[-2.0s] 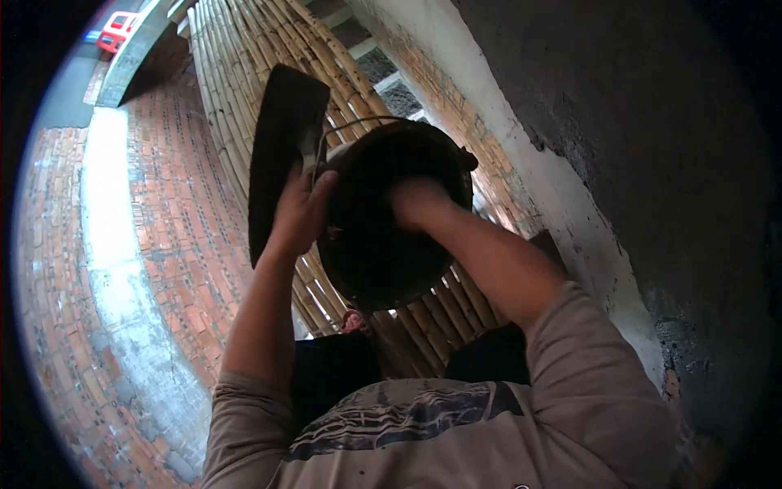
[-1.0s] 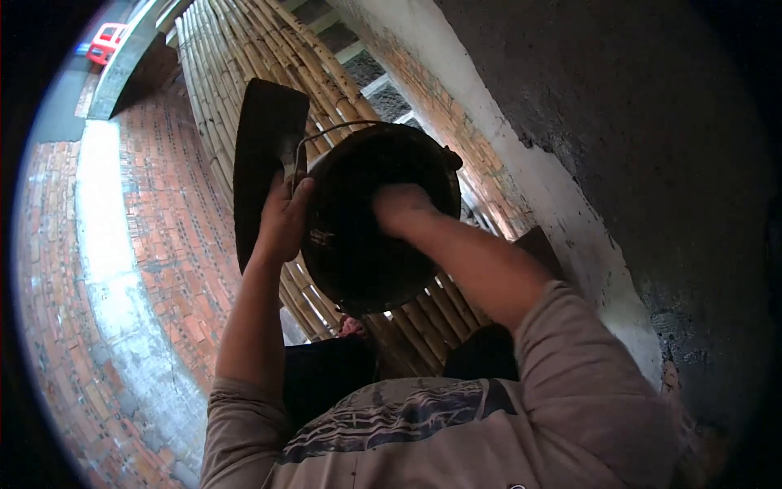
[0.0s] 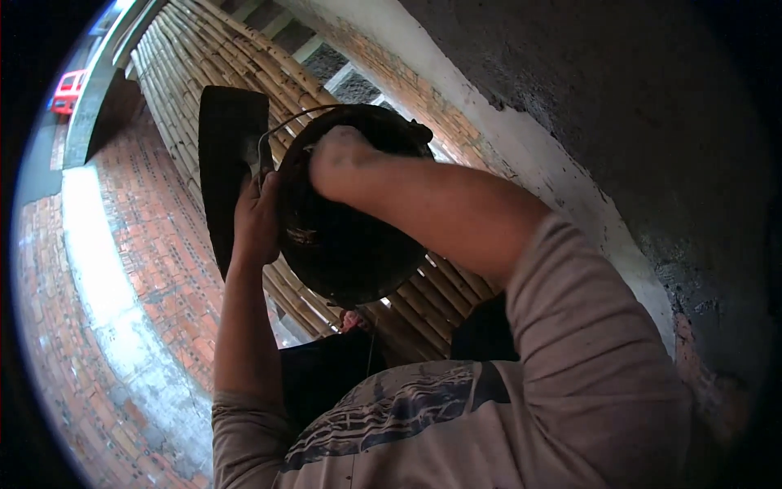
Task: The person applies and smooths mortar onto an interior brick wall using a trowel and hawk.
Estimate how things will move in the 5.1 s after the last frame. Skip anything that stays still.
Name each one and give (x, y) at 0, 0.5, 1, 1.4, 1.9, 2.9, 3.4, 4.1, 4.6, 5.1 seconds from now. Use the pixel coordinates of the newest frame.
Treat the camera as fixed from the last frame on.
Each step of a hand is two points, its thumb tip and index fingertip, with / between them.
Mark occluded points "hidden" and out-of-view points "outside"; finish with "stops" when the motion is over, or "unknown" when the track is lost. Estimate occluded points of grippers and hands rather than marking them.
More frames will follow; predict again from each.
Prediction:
black mortar bucket: (354, 208) (355, 208) (362, 214) (360, 211) (372, 207) (362, 211) (371, 218) (358, 228) (353, 253) (357, 211)
wide plastering float (hawk): (231, 169) (227, 178) (234, 194) (222, 190) (234, 180) (222, 198) (234, 208) (188, 220) (277, 333) (241, 356)
narrow steel trowel: hidden (359, 181) (378, 233) (353, 245) (355, 255) (358, 277) (380, 245) (350, 258) (338, 271) (325, 275)
left hand: (272, 174)/(285, 175) (270, 183)/(284, 187) (283, 201)/(290, 197) (270, 199)/(277, 193) (284, 185)/(291, 182) (266, 200)/(275, 196) (286, 216)/(288, 213) (218, 250)/(236, 240) (261, 293)/(283, 300) (234, 318)/(255, 324)
right hand: (416, 220)/(418, 221) (397, 213)/(399, 218) (393, 253)/(392, 258) (359, 259)/(358, 266) (398, 238)/(396, 237) (373, 285)/(374, 277) (399, 251)/(397, 247) (378, 281)/(370, 268) (401, 308)/(406, 295) (416, 339)/(425, 316)

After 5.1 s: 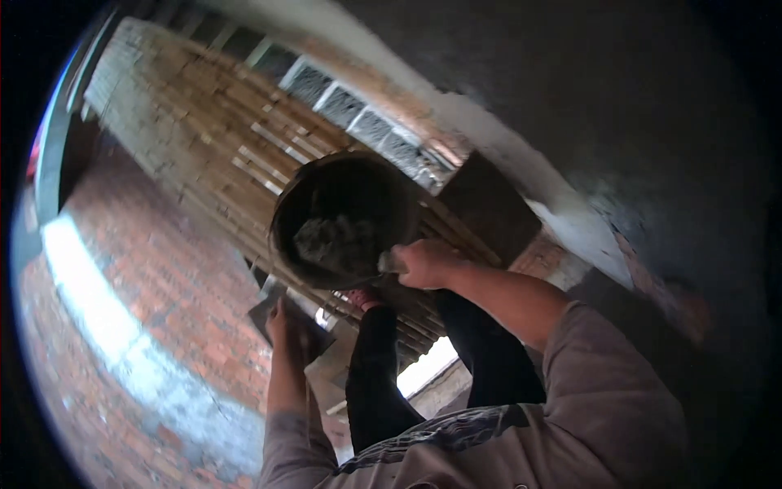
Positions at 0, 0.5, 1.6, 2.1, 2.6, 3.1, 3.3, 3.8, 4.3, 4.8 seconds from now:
wide plastering float (hawk): (291, 325) (490, 451) hidden (718, 403) (699, 359) (671, 303) (674, 279) (709, 292) (754, 315) hidden
narrow steel trowel: (348, 248) (567, 452) hidden (738, 406) (713, 350) (664, 219) (632, 185) (658, 168) (755, 235) hidden
left hand: (281, 298)/(295, 299) (435, 440)/(440, 421) unknown
right hand: (410, 273)/(412, 259) (578, 478)/(599, 441) unknown

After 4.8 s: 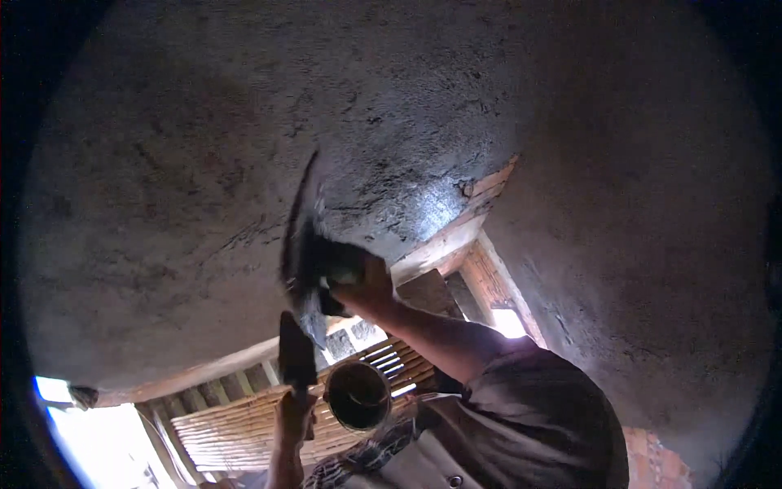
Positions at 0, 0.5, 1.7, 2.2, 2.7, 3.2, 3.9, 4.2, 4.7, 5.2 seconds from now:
wide plastering float (hawk): (308, 251) (380, 320) (320, 223) (295, 261) (340, 337) (352, 425) (369, 391) (372, 386) (354, 390) (312, 395)
narrow steel trowel: (296, 355) (296, 326) (257, 411) (252, 422) (255, 374) (221, 385) (303, 431) (290, 419) (283, 412) (327, 432)
left hand: (313, 402)/(311, 403) (316, 410)/(308, 399) (288, 453)/(284, 447) (286, 463)/(282, 458) (285, 446)/(276, 432) (292, 473)/(267, 448) (243, 460)/(231, 442) (226, 450)/(219, 437) (232, 445)/(232, 432) (329, 450)/(328, 436)
right hand: (335, 282)/(336, 259) (386, 332)/(379, 312) (315, 241)/(316, 240) (295, 289)/(295, 279) (366, 350)/(364, 329) (378, 448)/(352, 435) (344, 368)/(310, 348) (331, 359)/(303, 331) (345, 386)/(314, 354) (361, 422)/(350, 395)

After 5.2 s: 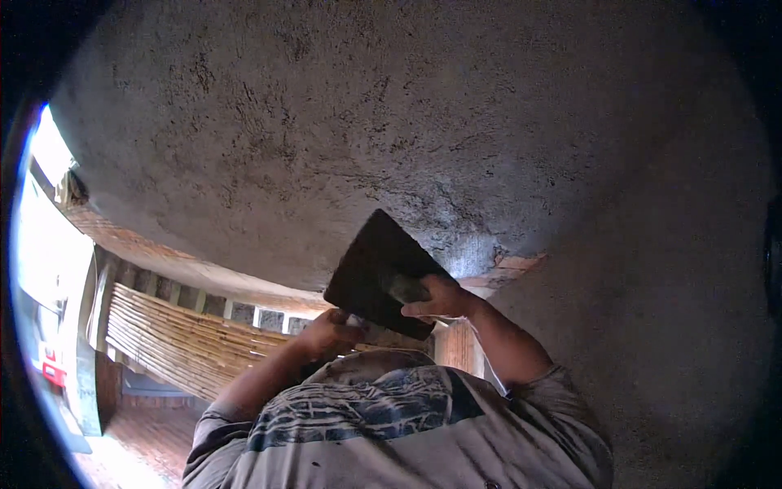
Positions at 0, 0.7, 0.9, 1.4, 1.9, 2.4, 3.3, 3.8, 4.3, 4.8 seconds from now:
wide plastering float (hawk): (387, 275) (472, 296) (509, 269) (485, 208) (485, 219) (516, 176) (419, 214) (356, 142) (491, 217) (400, 242)
narrow steel trowel: (354, 322) (395, 253) (363, 294) (309, 336) (296, 338) (289, 340) (306, 323) (273, 346) (265, 376) (282, 332)
left hand: (346, 336)/(350, 327) (350, 330)/(350, 304) (323, 342)/(325, 320) (298, 385)/(293, 368) (289, 385)/(284, 375) (289, 389)/(284, 383) (312, 381)/(303, 368) (284, 392)/(279, 381) (272, 417)/(267, 407) (283, 382)/(280, 370)
right hand: (411, 308)/(408, 292) (436, 306)/(431, 272) (462, 274)/(455, 255) (473, 237)/(485, 227) (478, 241)/(492, 228) (499, 212)/(506, 203) (406, 236)/(418, 233) (355, 189)/(374, 193) (497, 244)/(513, 234) (397, 266)/(411, 260)

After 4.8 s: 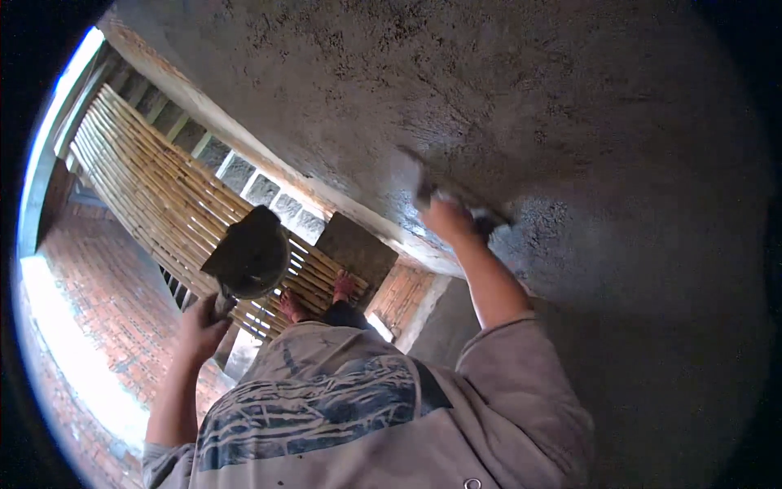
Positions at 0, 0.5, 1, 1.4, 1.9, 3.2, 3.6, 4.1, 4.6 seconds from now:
wide plastering float (hawk): (450, 196) (601, 218) (480, 216) (513, 275) (493, 308) (465, 326) (573, 368) (606, 387) (503, 275)
narrow steel trowel: (240, 247) (255, 242) (265, 256) (304, 260) (357, 286) (532, 304) (535, 238) (510, 231) (248, 258)
left hand: (223, 325)/(221, 303) (237, 316)/(235, 295) (239, 332)/(236, 308) (250, 329)/(250, 306) (278, 349)/(266, 323) (413, 336)/(421, 298) (377, 333)/(392, 278) (354, 251)/(387, 220) (232, 307)/(223, 301)
right hand: (431, 223)/(448, 223) (591, 262)/(607, 260) (441, 225)/(453, 222) (502, 321)/(517, 316) (466, 352)/(489, 330) (438, 363)/(454, 350) (532, 381)/(558, 360) (586, 363)/(623, 323) (479, 285)/(493, 272)

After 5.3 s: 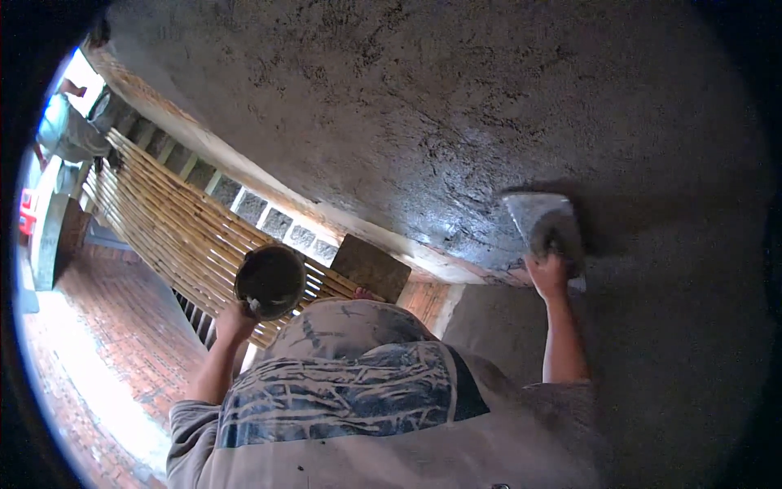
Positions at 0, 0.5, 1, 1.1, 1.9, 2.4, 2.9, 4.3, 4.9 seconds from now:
black mortar bucket: (270, 281) (270, 281) (270, 281) (270, 281) (270, 281) (270, 281) (266, 274) (334, 262) (318, 256)
wide plastering float (hawk): (547, 232) (488, 221) (431, 163) (422, 204) (280, 297) (270, 350) (297, 317) (296, 267) (258, 266)
narrow steel trowel: (265, 284) (264, 287) (259, 315) (257, 311) (281, 275) (312, 264) (335, 269) (408, 274) (367, 253)
left hand: (257, 319)/(248, 316) (257, 327)/(249, 324) (254, 342)/(249, 345) (256, 340)/(254, 344) (288, 298)/(296, 296) (261, 329)/(264, 336) (280, 307)/(283, 311) (317, 272)/(312, 270) (288, 275)/(283, 274)
right hand: (527, 253)/(538, 248) (472, 246)/(488, 247) (425, 202)/(446, 202) (424, 229)/(443, 230) (301, 310)/(299, 305) (329, 285)/(329, 281) (353, 290)/(353, 286) (432, 315)/(436, 301) (393, 279)/(388, 275)

